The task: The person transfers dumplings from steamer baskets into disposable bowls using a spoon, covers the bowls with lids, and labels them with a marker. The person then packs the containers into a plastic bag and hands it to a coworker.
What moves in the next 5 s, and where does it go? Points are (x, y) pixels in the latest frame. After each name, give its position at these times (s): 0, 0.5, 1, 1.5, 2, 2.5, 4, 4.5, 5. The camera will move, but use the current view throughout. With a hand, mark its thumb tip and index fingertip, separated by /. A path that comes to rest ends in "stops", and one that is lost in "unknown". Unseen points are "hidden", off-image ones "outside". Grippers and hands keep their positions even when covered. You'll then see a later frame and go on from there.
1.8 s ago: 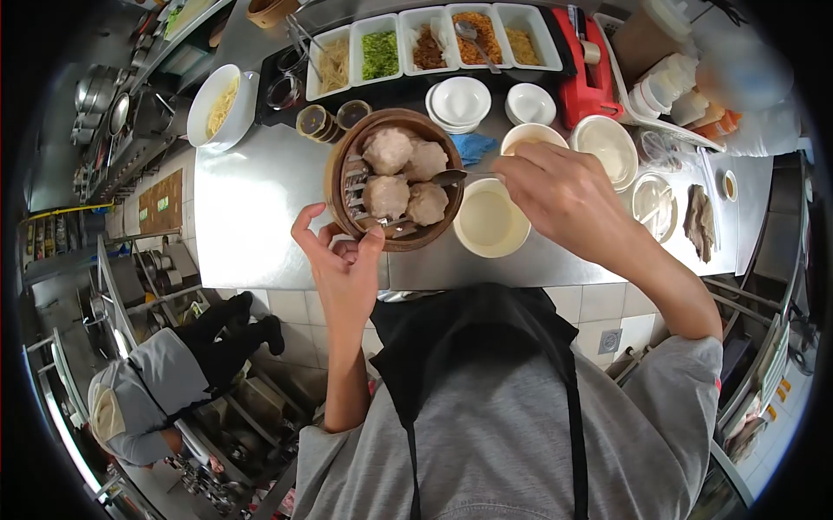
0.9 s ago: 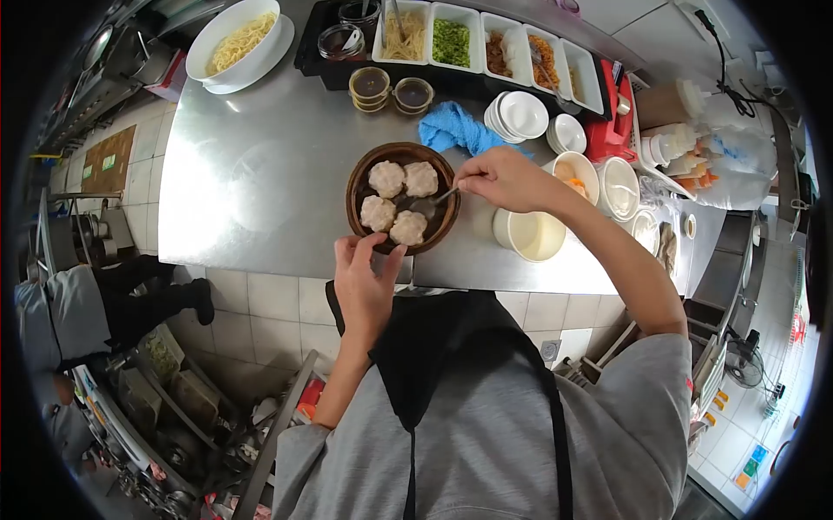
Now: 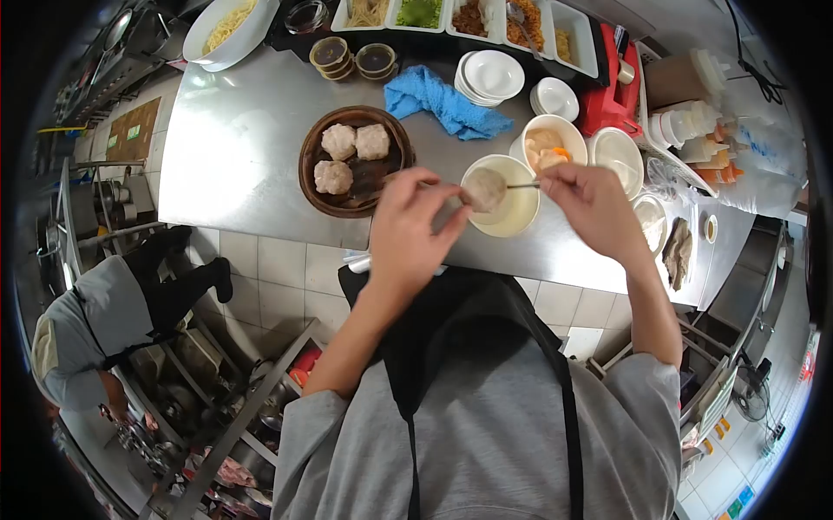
metal spoon: (521, 186) (399, 173) (373, 172) (566, 188) (390, 174) (366, 185) (384, 171) (449, 224) (572, 263)
pork dumpling: (483, 190) (487, 201) (490, 214) hidden hidden hidden hidden hidden hidden
pork dumpling: (333, 177) (333, 177) (336, 170) (493, 188) (493, 188) (493, 188) (493, 188) (493, 188) hidden
pork dumpling: (338, 140) (338, 140) (338, 140) (338, 140) (341, 142) (341, 137) (342, 150) (405, 180) (495, 202)
pork dumpling: (372, 142) (372, 142) (372, 142) (372, 142) (372, 142) (372, 142) (371, 127) (439, 169) (515, 189)
left hand: (462, 211)/(454, 193) (309, 199)/(295, 182) (326, 193)/(309, 169) (428, 192)/(429, 165) (331, 165)/(337, 121) (327, 162)/(337, 119) (335, 171)/(351, 118) (404, 199)/(442, 153) (463, 203)/(471, 173)
right hand: (548, 188)/(547, 192) (431, 175)/(431, 173) (396, 176)/(395, 175) (583, 220)/(585, 206) (417, 171)/(418, 176) (381, 207)/(384, 206) (400, 191)/(396, 185) (468, 254)/(460, 242) (592, 295)/(588, 289)

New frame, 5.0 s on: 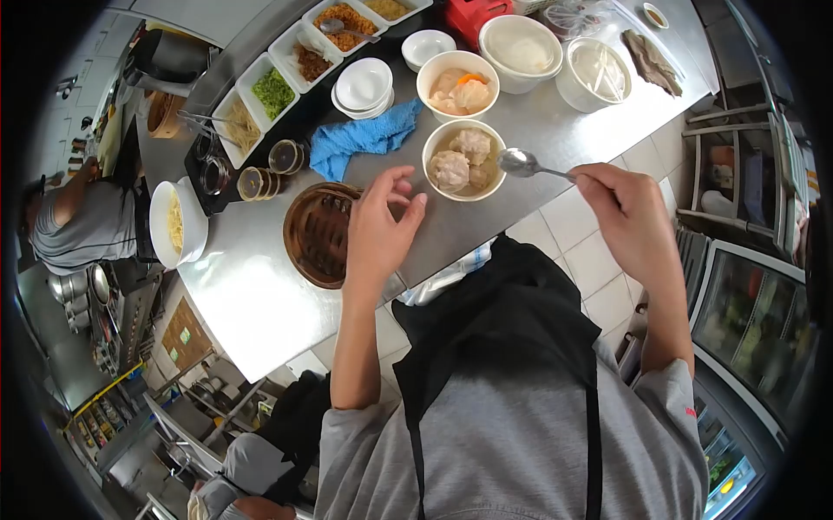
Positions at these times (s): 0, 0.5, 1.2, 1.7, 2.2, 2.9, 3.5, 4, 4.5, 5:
bamboo steamer basket: (331, 234) (331, 234) (331, 234) (331, 234) (331, 234) (331, 234) (325, 237) (224, 259) (143, 108) (153, 114)
metal spoon: (544, 169) (553, 145) (501, 122) (513, 111) (513, 97) (441, 154) (240, 174) (191, 94) (137, 96) hidden
translucent steamer liner: (423, 186) (442, 183) (434, 183) (446, 148) (321, 223) (328, 225) (318, 238) (221, 262) hidden hidden
left hand: (424, 202)/(410, 174) (441, 189)/(427, 185) (423, 186)/(419, 186) (430, 158)/(426, 161) (287, 245)/(288, 242) (323, 253)/(318, 247) (349, 291)/(323, 278) (248, 308)/(227, 308) (151, 119)/(143, 124) (277, 194)/(278, 175)
right hand: (585, 180)/(580, 177) (588, 159)/(580, 157) (535, 129)/(518, 121) (547, 123)/(527, 114) (559, 101)/(532, 84) (503, 128)/(473, 126) (291, 141)/(285, 137) (195, 74)/(199, 67) (203, 50)/(193, 39) (607, 126)/(610, 104)

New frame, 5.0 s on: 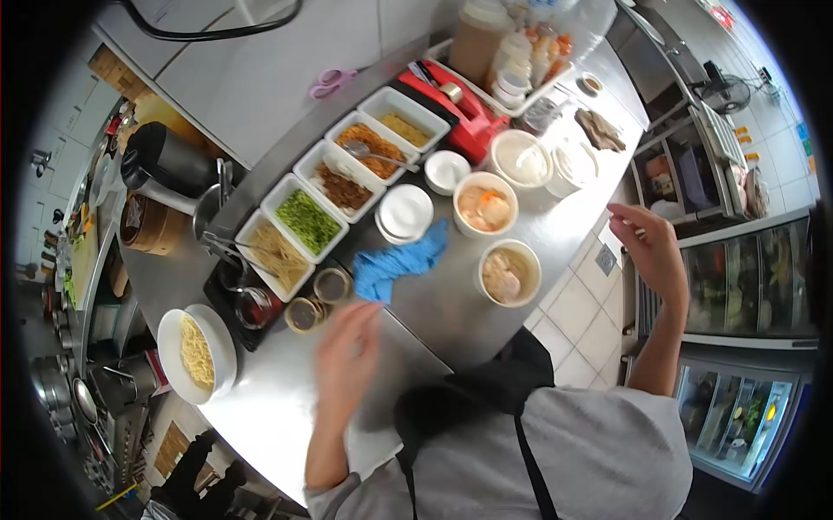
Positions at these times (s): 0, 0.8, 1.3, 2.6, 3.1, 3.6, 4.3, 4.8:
blue cloth: (397, 261) (404, 269) (400, 279) (412, 281) stops
small white squeeze bottle: (513, 70) (513, 70) (512, 79) (558, 204) (544, 198) (519, 67) (516, 79) (516, 79)
left hand: (373, 326)/(375, 309) (396, 269)/(390, 265) (385, 276)/(377, 271) (485, 313)/(473, 308) (482, 311)/(471, 304) (500, 207)/(478, 204) unknown
right hand: (616, 226)/(613, 208) (621, 185)/(616, 174) (507, 91)/(519, 69) (560, 223)/(542, 233) (545, 221)/(530, 222) (514, 79)/(523, 50) unknown

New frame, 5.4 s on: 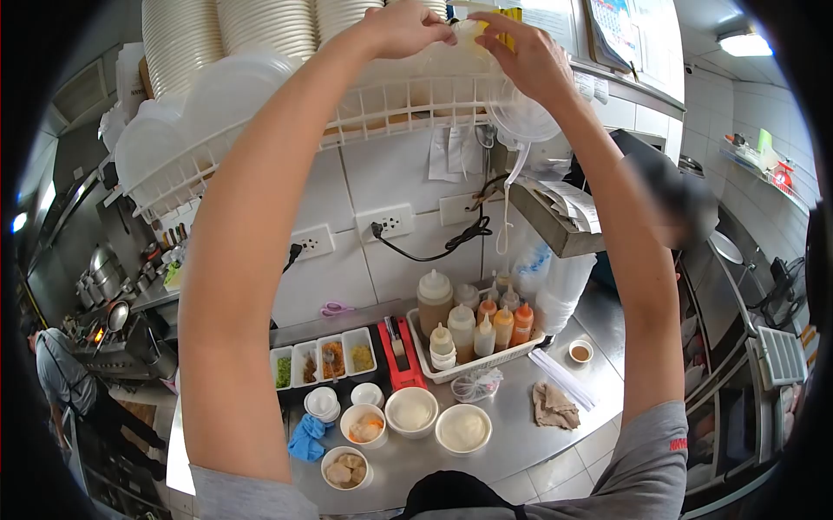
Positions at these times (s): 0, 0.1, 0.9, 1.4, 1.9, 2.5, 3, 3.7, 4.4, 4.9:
clear plastic lid: (523, 104) (525, 96) (510, 109) (501, 113) (512, 116) (500, 100) (575, 108) (556, 335) (532, 377) (529, 370)
clear plastic lid: hidden hidden hidden (462, 69) (446, 66) (454, 63) (540, 63) (490, 345) (528, 357) (525, 356)
left hand: (449, 32)/(443, 42) (445, 31)/(445, 27) (464, 24)/(450, 35) (470, 29)/(438, 40) (457, 25)/(429, 33) (449, 26)/(431, 24) (465, 63)/(457, 31) (488, 334)/(497, 314) (533, 377)/(521, 372) (538, 377)/(522, 372)
right hand: (479, 40)/(475, 26) (486, 28)/(478, 10) (478, 41)/(482, 31) (479, 38)/(478, 35) (488, 35)/(487, 35) (497, 16)/(495, 16) (604, 25)/(595, 30) (587, 252)/(576, 269) (577, 307)/(563, 315) (570, 312)/(563, 323)

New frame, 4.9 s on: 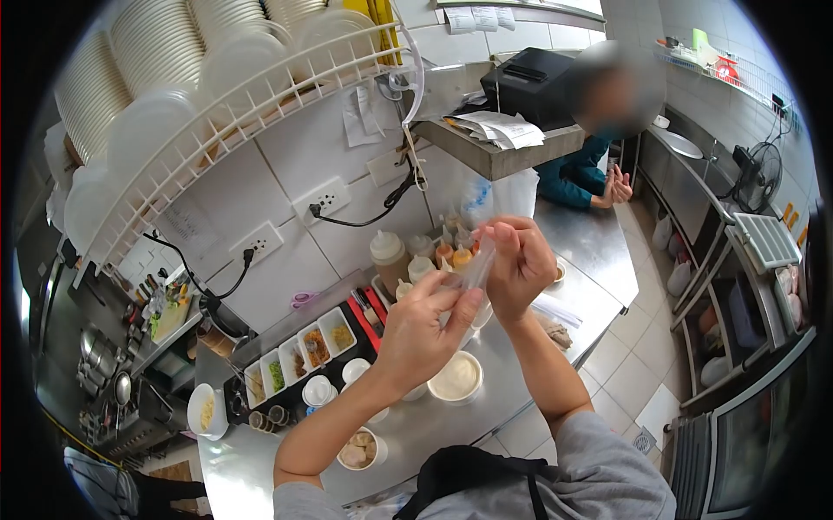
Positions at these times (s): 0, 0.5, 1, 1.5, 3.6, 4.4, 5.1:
clear plastic lid: (471, 292) (449, 319) (443, 316) (433, 319) hidden (173, 389) (348, 452)
clear plastic lid: (462, 279) (437, 310) (434, 308) (420, 311) hidden (177, 394) (376, 493)
left hand: (478, 296)/(467, 297) (444, 278)/(450, 289) (441, 283)/(452, 282) (427, 283)/(439, 290) unknown
right hand: (494, 222)/(493, 237) (444, 262)/(454, 269) (442, 271)/(457, 268) (436, 262)/(440, 270) unknown

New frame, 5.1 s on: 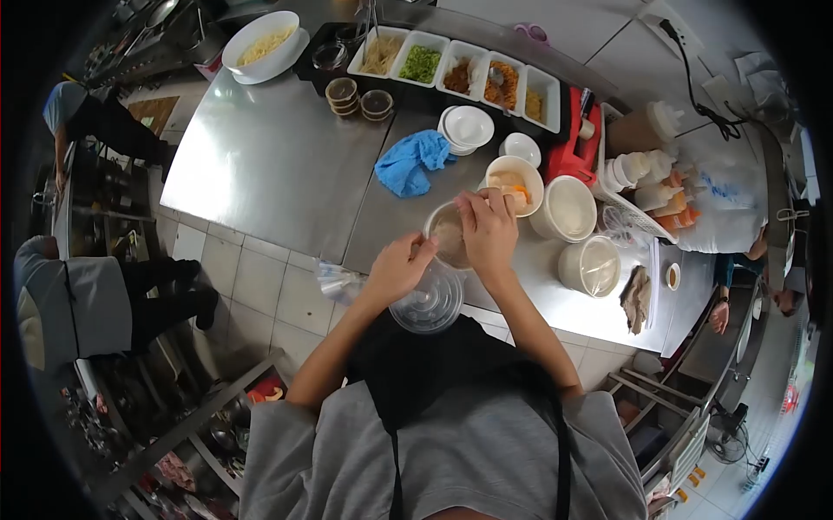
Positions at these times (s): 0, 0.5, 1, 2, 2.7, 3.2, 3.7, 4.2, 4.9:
paper bowl for pork dumplings: (452, 235) (422, 233) (413, 221) (386, 211) stops
paper bowl of dumplings with carrot: (513, 185) (513, 185) (513, 185) (506, 209) (492, 233) stops
clear plastic lid: (452, 233) (422, 231) (413, 218) (389, 209) stops
clear plastic lid: (424, 296) (391, 291) (375, 271) (512, 208) (498, 230) (492, 230) stops
wide lidded white tub: (566, 208) (566, 208) (566, 208) (566, 208) (566, 208) (585, 228) (598, 237) stops
left hand: (430, 238)/(422, 252) (400, 233)/(397, 250) (391, 212)/(386, 231) (511, 176)/(504, 174) (518, 248)/(530, 216) (520, 244)/(527, 224) (584, 190)/(586, 195) (584, 177)/(589, 184) (472, 178)/(474, 170)
right hand: (460, 202)/(465, 197) (425, 211)/(427, 188) (414, 200)/(415, 173) (533, 210)/(535, 198) (559, 226)/(561, 210) (569, 238)/(576, 213) (589, 158)/(587, 166) (577, 288)/(561, 302) (499, 277)/(493, 296)

